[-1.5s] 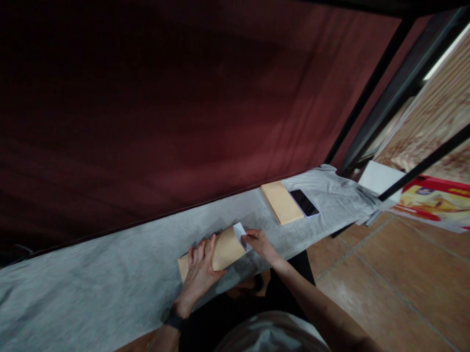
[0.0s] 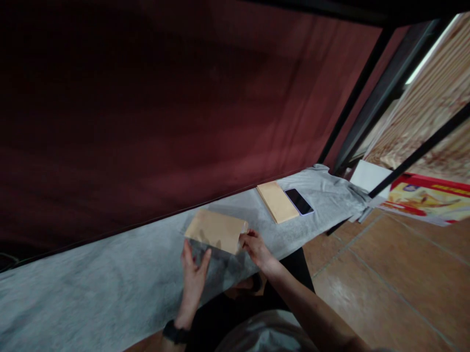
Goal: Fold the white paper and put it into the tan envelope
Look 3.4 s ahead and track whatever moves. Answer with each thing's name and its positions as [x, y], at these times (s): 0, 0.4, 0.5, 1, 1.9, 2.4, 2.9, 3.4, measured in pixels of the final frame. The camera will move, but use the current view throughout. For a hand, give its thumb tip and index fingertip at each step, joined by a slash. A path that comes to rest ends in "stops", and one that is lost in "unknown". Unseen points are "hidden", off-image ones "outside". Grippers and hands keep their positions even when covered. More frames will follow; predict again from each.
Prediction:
tan envelope: [216, 232] [215, 230] [216, 232] [218, 237] [217, 241] [216, 236] stops
left hand: [207, 251]/[189, 240] [225, 252]/[223, 249] [222, 254]/[220, 252] [216, 262]/[210, 250] [226, 225]/[224, 214] [224, 262]/[224, 244] [216, 270]/[221, 263] [211, 275]/[220, 259]
right hand: [240, 237]/[243, 237] [236, 245]/[237, 240] [236, 246]/[239, 244] [233, 257]/[235, 259] [232, 260]/[224, 251] [233, 264]/[227, 252] [236, 260]/[231, 258] [224, 278]/[219, 262]

